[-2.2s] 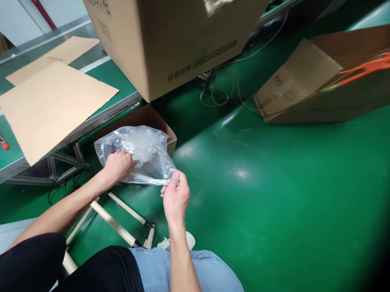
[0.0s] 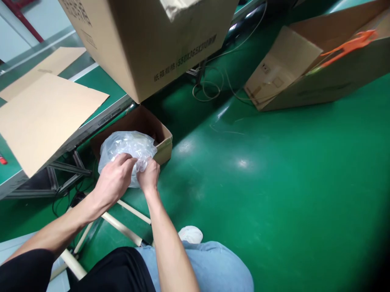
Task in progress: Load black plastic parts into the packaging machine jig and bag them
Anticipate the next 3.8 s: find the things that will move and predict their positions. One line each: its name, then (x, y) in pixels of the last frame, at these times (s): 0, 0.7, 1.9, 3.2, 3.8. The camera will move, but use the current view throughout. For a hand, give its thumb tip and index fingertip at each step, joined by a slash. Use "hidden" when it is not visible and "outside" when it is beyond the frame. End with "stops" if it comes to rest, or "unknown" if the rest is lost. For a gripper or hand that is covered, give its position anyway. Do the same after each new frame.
large clear plastic bag: (126, 152) (123, 153) (137, 155) (133, 152) (136, 157)
bunch of clear plastic sleeves: hidden hidden hidden (197, 179) (223, 226)
left hand: (130, 162)/(137, 160) (102, 147)/(104, 142) (131, 164)/(131, 164) (130, 150)/(130, 146) (187, 196)/(188, 174)
right hand: (138, 162)/(137, 162) (135, 153)/(135, 155) (148, 152)/(145, 157) (207, 175)/(192, 166) (247, 220)/(216, 205)

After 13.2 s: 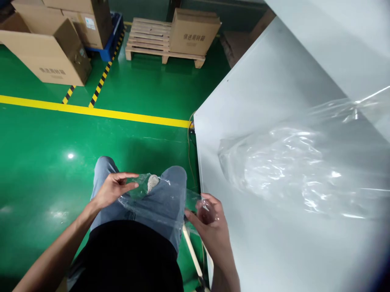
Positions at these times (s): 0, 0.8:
left hand: (138, 183)/(138, 177) (122, 149)/(120, 152)
right hand: (189, 203)/(199, 194) (245, 231)/(226, 214)

